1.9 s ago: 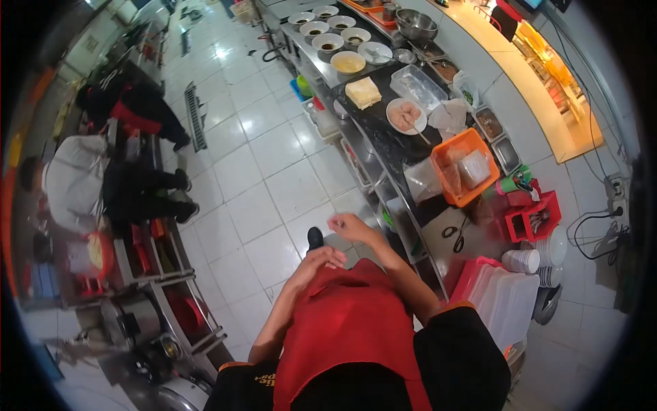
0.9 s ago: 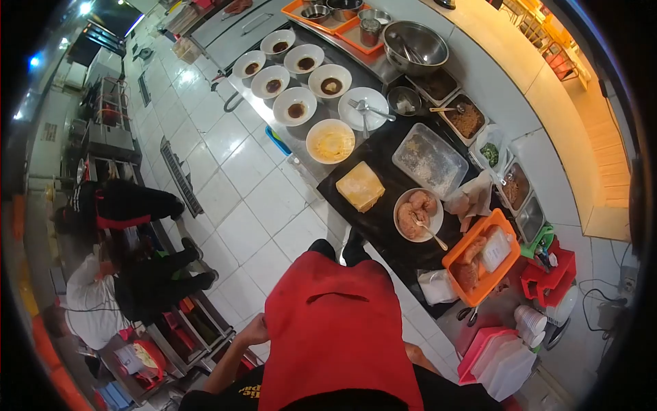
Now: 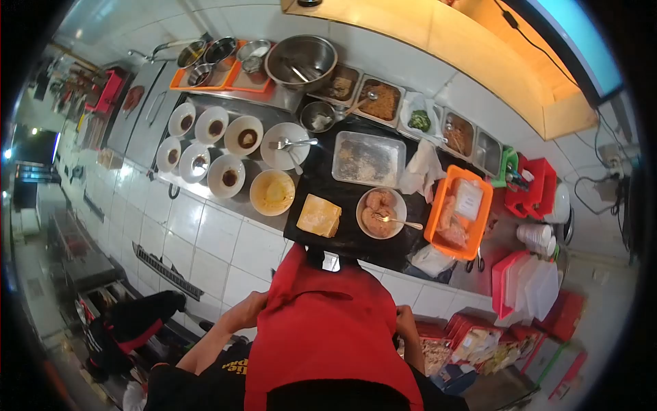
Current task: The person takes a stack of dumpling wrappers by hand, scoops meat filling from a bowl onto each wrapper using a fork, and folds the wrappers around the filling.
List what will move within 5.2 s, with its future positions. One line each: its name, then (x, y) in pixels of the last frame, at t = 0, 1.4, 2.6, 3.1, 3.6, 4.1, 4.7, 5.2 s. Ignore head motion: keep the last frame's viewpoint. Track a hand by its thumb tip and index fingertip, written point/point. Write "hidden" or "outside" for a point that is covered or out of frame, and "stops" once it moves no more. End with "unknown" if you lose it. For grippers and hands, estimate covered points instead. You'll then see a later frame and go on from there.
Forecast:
stack of yellow dumpling wrappers: (319, 216) (319, 216) (319, 216) (321, 214) (319, 211) (329, 222) (347, 207) (351, 200)
left hand: (280, 319)/(285, 302) (265, 307)/(272, 295) (245, 289)/(238, 279) (309, 215)/(298, 205) (303, 209)/(300, 207) (299, 204)/(327, 206) (336, 197)/(353, 197) (351, 204)/(349, 193)
right hand: (384, 311)/(384, 314) (365, 320)/(363, 313) (380, 246)/(380, 245) (323, 220)/(339, 215) (314, 217)/(326, 214) (330, 228)/(345, 209) (382, 229)/(402, 208) (353, 260)/(358, 240)

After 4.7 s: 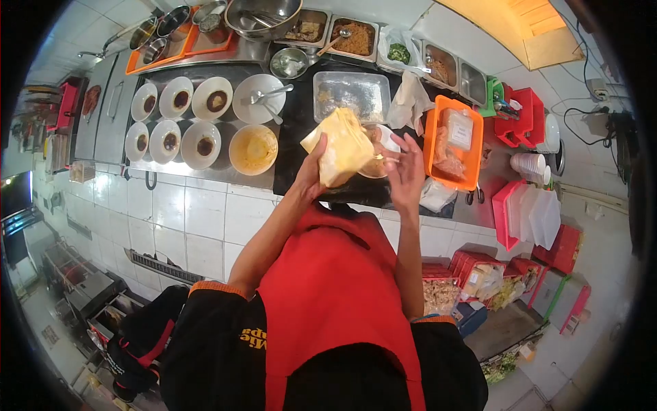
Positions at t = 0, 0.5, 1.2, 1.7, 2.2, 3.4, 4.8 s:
stack of yellow dumpling wrappers: (340, 146) (344, 139) (355, 136) (369, 153) (365, 211) (320, 174) (337, 186)
metal fork: (388, 158) (388, 158) (388, 158) (388, 158) hidden (386, 156) (394, 176)
left hand: (328, 135)/(345, 134) (345, 141)/(340, 130) (339, 131)/(352, 124) (342, 168)/(346, 147) (336, 141)/(374, 150) (300, 165)/(312, 158) (330, 176)/(336, 173)
right hand: (386, 161)/(402, 136) (356, 203)/(356, 181) (353, 160)/(359, 141) (378, 161)/(395, 143) (380, 214)/(379, 177) (397, 156)/(396, 155) (398, 180)/(392, 177)

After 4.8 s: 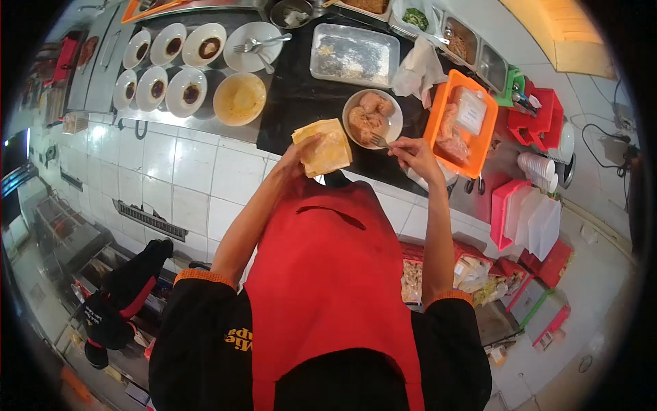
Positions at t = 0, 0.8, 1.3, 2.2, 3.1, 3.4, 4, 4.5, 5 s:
stack of yellow dumpling wrappers: (323, 147) (338, 124) (355, 126) (362, 127) (327, 143) (327, 142) (332, 134) (340, 118) (352, 124)
metal fork: (390, 146) (401, 128) (393, 131) (387, 120) (381, 140) (376, 144) (379, 129) (394, 121) (392, 128)
left hand: (318, 134)/(326, 133) (330, 112)/(338, 108) (344, 113)/(349, 106) (355, 122)/(356, 114) (315, 123)/(333, 128) (315, 121)/(335, 126) (315, 111)/(342, 116) (320, 98)/(341, 99) (332, 103)/(350, 103)
right hand: (394, 151)/(388, 146) (408, 141)/(402, 132) (407, 144)/(395, 130) (378, 135)/(391, 126) (392, 155)/(387, 148) (387, 156)/(385, 153) (391, 144)/(384, 133) (409, 137)/(401, 128) (402, 140)/(388, 126)

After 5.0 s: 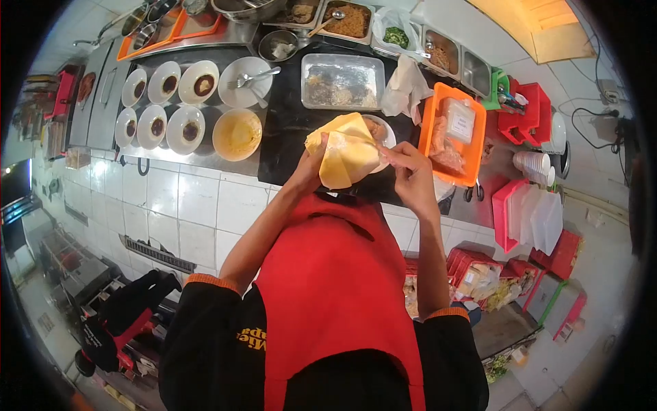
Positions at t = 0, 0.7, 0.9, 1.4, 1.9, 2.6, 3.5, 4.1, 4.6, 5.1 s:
stack of yellow dumpling wrappers: (345, 150) (346, 149) (349, 154) (339, 146) (336, 143) (334, 152) (326, 172) (326, 172) (336, 168) (338, 157)
metal fork: (382, 150) (386, 150) (393, 147) (391, 154) (377, 147) (341, 167) (370, 173) (372, 174) (368, 157) (376, 154)
left hand: (324, 133)/(341, 130) (320, 128)/(347, 127) (330, 134)/(349, 133) (321, 133)/(338, 130) (307, 123)/(338, 122) (314, 135)/(338, 137) (313, 154)/(331, 157) (312, 153)/(330, 156) (315, 145)/(340, 149) (321, 141)/(337, 138)
right hand: (394, 161)/(378, 149) (402, 158)/(393, 152) (410, 156)/(400, 148) (412, 165)/(400, 157) (396, 159)/(385, 149) (349, 171)/(348, 158) (386, 180)/(381, 176) (388, 182)/(380, 177) (378, 164)/(371, 156) (392, 163)/(382, 154)

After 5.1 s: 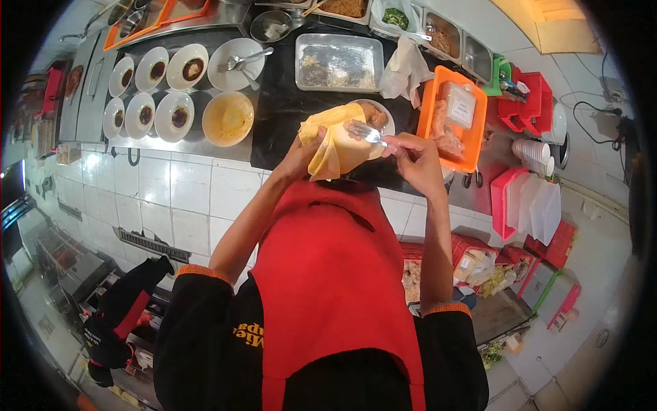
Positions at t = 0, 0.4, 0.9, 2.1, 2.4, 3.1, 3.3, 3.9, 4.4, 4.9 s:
stack of yellow dumpling wrappers: (336, 141) (331, 134) (339, 139) (320, 157) (315, 156) (315, 156) (321, 156) (325, 144) (318, 134) (329, 141)
metal fork: (376, 138) (369, 139) (351, 139) (372, 159) (370, 158) (362, 156) (353, 142) (360, 136) (366, 136) (331, 151)
left hand: (317, 123)/(334, 121) (299, 114)/(334, 116) (326, 125)/(339, 121) (304, 138)/(326, 141) (300, 137)/(320, 138) (301, 136)/(322, 139) (301, 132)/(329, 135) (308, 130)/(324, 127) (287, 116)/(322, 115) (311, 124)/(334, 126)
right hand: (393, 147)/(383, 138) (386, 149)/(377, 139) (351, 150)/(359, 143) (385, 165)/(382, 165) (382, 166)/(376, 162) (372, 164)/(365, 156) (365, 153)/(357, 142) (376, 145)/(366, 135) (378, 146)/(372, 134) (337, 164)/(341, 154)

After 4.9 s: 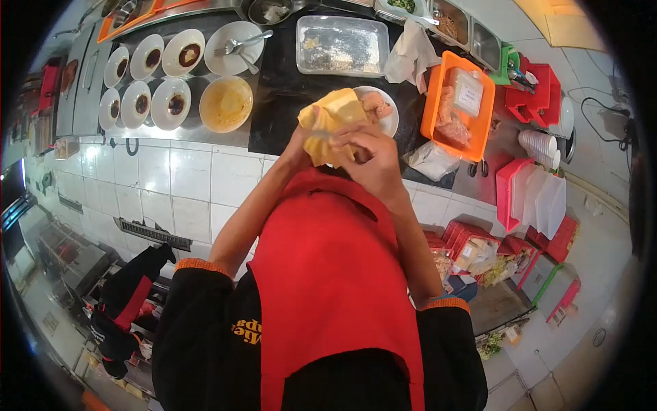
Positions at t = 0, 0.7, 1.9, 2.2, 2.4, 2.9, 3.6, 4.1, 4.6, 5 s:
stack of yellow dumpling wrappers: (332, 125) (320, 145) (327, 129) (333, 129) (330, 130) (335, 132) (342, 132) (309, 139) (316, 145) (317, 143)
metal fork: (334, 137) (379, 141) (378, 123) (357, 128) (317, 162) (375, 125) (365, 105) (376, 131) (366, 142) (378, 148)
left hand: (312, 108)/(337, 111) (306, 125)/(328, 129) (300, 107)/(333, 110) (318, 113)/(337, 111) (305, 109)/(335, 111) (307, 111)/(338, 113) (316, 104)/(346, 110) (286, 117)/(318, 119) (303, 123)/(328, 129) (302, 120)/(328, 125)
right hand: (341, 150)/(345, 140) (388, 148)/(381, 143) (388, 137)/(385, 129) (356, 144)/(365, 134) (339, 172)/(337, 153) (394, 140)/(381, 127) (370, 136)/(375, 125) (382, 144)/(378, 133) (382, 145)/(384, 145) (391, 151)/(392, 150)

